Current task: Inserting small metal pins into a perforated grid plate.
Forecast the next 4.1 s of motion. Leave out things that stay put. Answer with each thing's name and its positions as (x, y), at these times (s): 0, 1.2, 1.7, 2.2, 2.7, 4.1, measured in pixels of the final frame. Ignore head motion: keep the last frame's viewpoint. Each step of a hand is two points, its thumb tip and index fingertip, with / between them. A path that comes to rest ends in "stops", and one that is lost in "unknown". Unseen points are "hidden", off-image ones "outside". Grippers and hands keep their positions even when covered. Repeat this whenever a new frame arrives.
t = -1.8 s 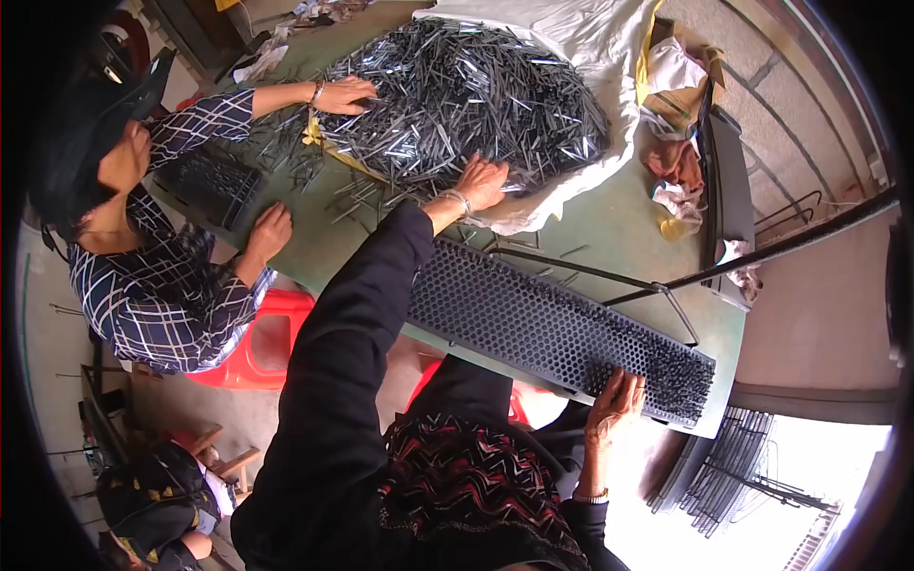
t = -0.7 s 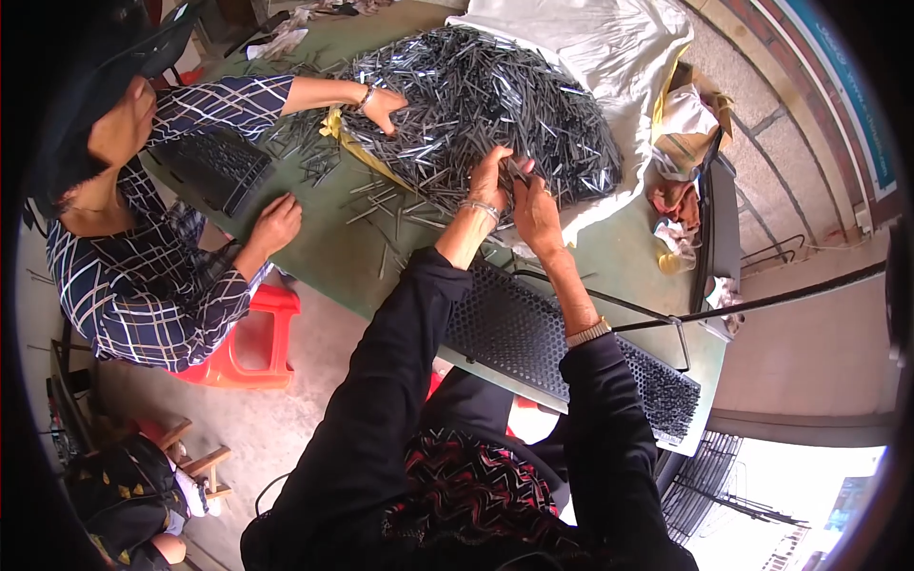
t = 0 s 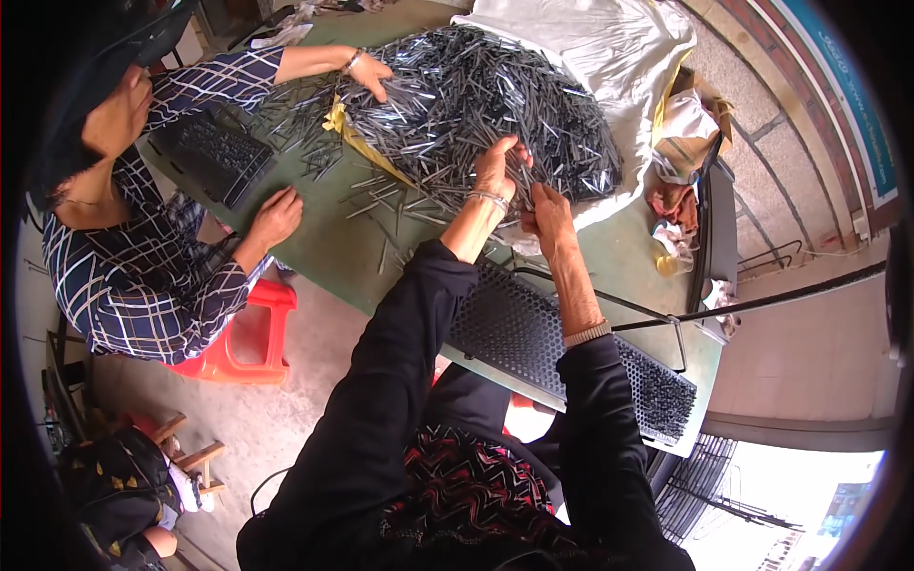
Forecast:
bundle of metal pins: (520, 171) (485, 164) (466, 183) (449, 196) (472, 229) (495, 225)
left hand: (512, 134)/(515, 140) (506, 162)/(505, 166) (456, 185)/(468, 186) (452, 215)/(456, 207) (487, 236)/(481, 222) (475, 195)/(488, 199)
right hand: (533, 181)/(523, 188) (502, 186)/(505, 182) (450, 203)/(502, 168) (440, 208)/(447, 207) (482, 208)/(476, 215) (497, 185)/(498, 192)

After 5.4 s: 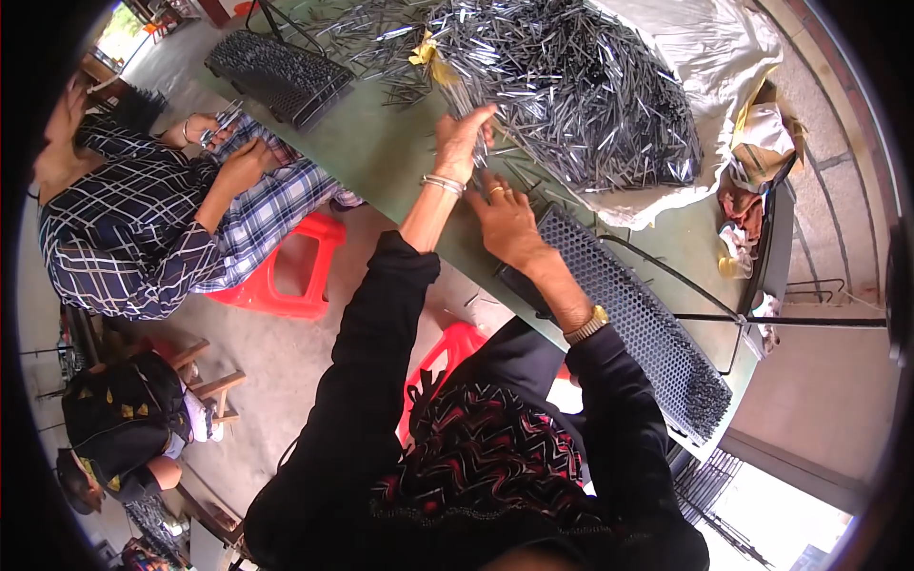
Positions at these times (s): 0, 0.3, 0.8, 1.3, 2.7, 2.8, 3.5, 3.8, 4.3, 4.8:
bundle of metal pins: (467, 121) (450, 136) (502, 152) (497, 160) (466, 178) (462, 178) (447, 191) (446, 194) (430, 198) (438, 213)
left hand: (495, 107)/(491, 117) (476, 130)/(467, 133) (499, 161)/(493, 148) (498, 177)/(497, 171) (486, 179)/(480, 175) (478, 174)/(475, 173) (454, 174)/(462, 178) (457, 180)/(463, 184) (446, 184)/(451, 186) (451, 203)/(457, 207)
right hand: (492, 213)/(476, 193) (506, 202)/(495, 169) (472, 154)/(507, 132) (489, 161)/(492, 160) (521, 182)/(519, 173) (514, 185)/(510, 175) (503, 205)/(497, 192) (492, 186)/(493, 184) (507, 164)/(515, 163) (479, 165)/(483, 162)

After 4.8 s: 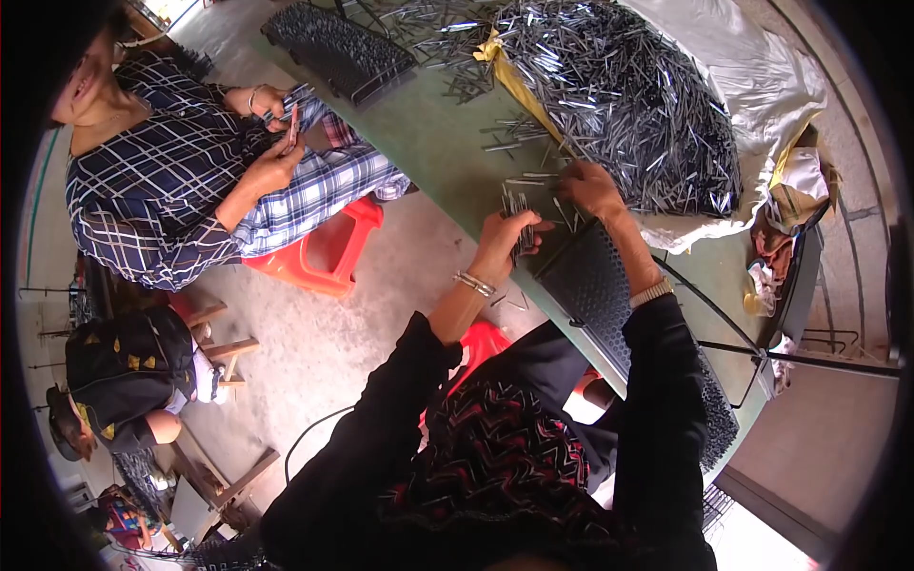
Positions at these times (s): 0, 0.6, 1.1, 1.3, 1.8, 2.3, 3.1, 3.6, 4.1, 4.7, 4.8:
bundle of metal pins: (518, 221) (512, 228) (499, 224) (503, 223) (505, 217) (513, 199) (506, 200) (505, 196) (519, 190) (545, 203) (545, 209)
left hand: (532, 213)/(536, 218) (525, 216)/(528, 218) (511, 211)/(516, 209) (513, 212)/(517, 208) (512, 200)/(520, 201) (522, 179)/(525, 179) (513, 177)/(514, 182) (512, 171)/(516, 178) (532, 176)/(531, 177) (566, 211)/(555, 198) (565, 214)/(555, 200)
right hand: (557, 180)/(560, 178) (565, 209)/(568, 201) (541, 191)/(537, 172) (535, 193)/(535, 178) (541, 195)/(549, 188) (530, 186)/(530, 184) (541, 194)/(549, 184) (542, 189)/(548, 188) (549, 158)/(555, 160) (616, 167)/(616, 172) (626, 184)/(625, 188)

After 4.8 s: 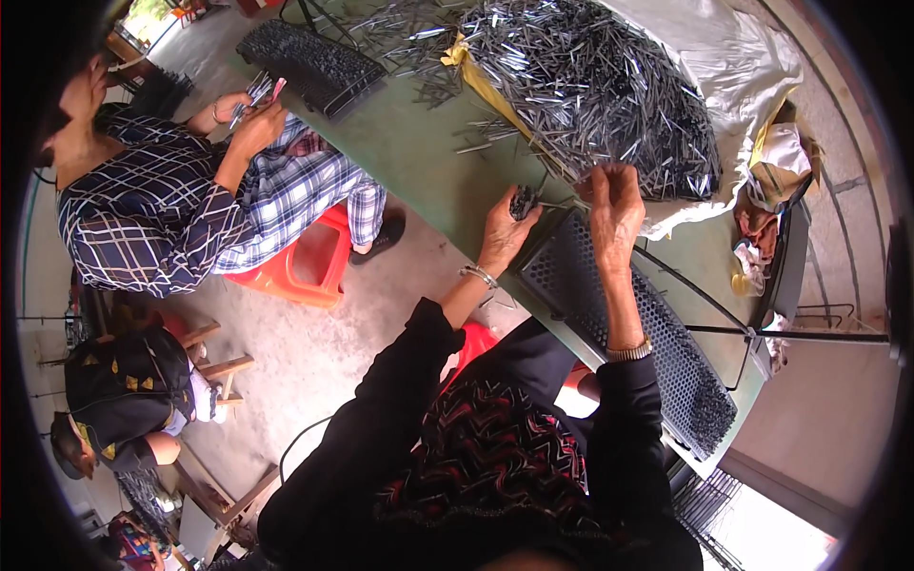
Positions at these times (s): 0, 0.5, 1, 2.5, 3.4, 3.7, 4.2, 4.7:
bundle of metal pins: (523, 203) (516, 196) (509, 193) (580, 302) (587, 333) (583, 332) (569, 327) (557, 303)
single metal pin: (583, 181) (627, 238) (605, 222) hidden hidden hidden hidden hidden
single metal pin: hidden hidden hidden (634, 309) (631, 334) (643, 287) hidden hidden
left hand: (542, 206)/(532, 193) (533, 199)/(525, 191) (520, 169)/(519, 177) (598, 279)/(598, 287) (609, 323)/(609, 324) (603, 325)/(603, 328) (586, 318)/(587, 323) (576, 296)/(578, 295)
right hand: (598, 169)/(598, 174) (661, 237)/(656, 237) (622, 223)/(623, 222) (655, 314)/(649, 314) (658, 339)/(644, 339) (670, 293)/(660, 290) (631, 219)/(637, 224) (628, 214)/(635, 218)

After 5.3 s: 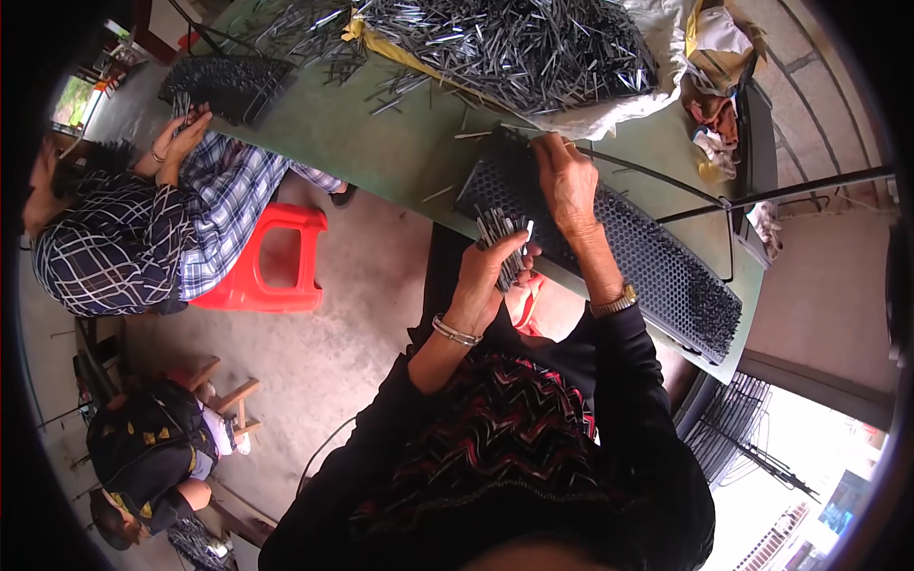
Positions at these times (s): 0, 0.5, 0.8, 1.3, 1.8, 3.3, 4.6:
bundle of metal pins: (504, 246) (471, 238) (472, 234) (479, 235) (518, 261) (516, 246) (513, 243)
black perforated grid plate: (606, 234) (605, 247) (611, 252) (610, 251) (605, 229) stops
left hand: (523, 235)/(524, 234) (492, 230)/(491, 226) (489, 223)/(483, 221) (501, 226)/(494, 226) (542, 253)/(541, 254) (533, 234)/(538, 233) (531, 234)/(536, 231)
right hand: (541, 144)/(546, 142) (524, 259)/(543, 213) (532, 252)/(538, 207) (543, 253)/(545, 211) (551, 248)/(550, 236) (584, 156)/(587, 154) (549, 210)/(549, 213)

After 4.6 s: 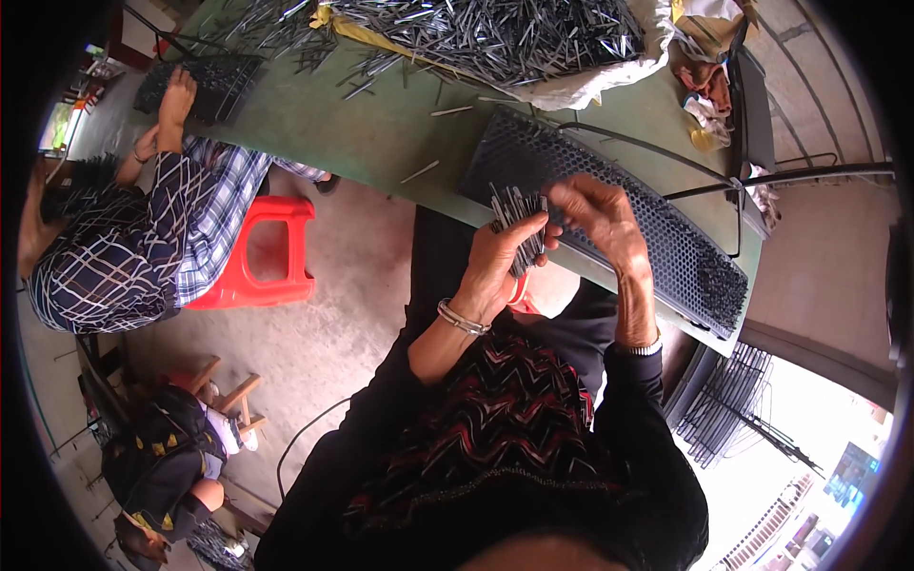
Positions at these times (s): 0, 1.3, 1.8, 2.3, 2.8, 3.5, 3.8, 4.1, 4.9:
single metal pin: hidden hidden hidden hidden (549, 211) (561, 185) (568, 139) (569, 134) hidden
right hand: (558, 191)/(557, 194) (554, 206)/(549, 203) (551, 206)/(546, 201) (551, 208)/(550, 199) (562, 202)/(559, 194) (583, 184)/(580, 180) (592, 136)/(593, 135) (586, 137)/(589, 135) (573, 140)/(577, 132)

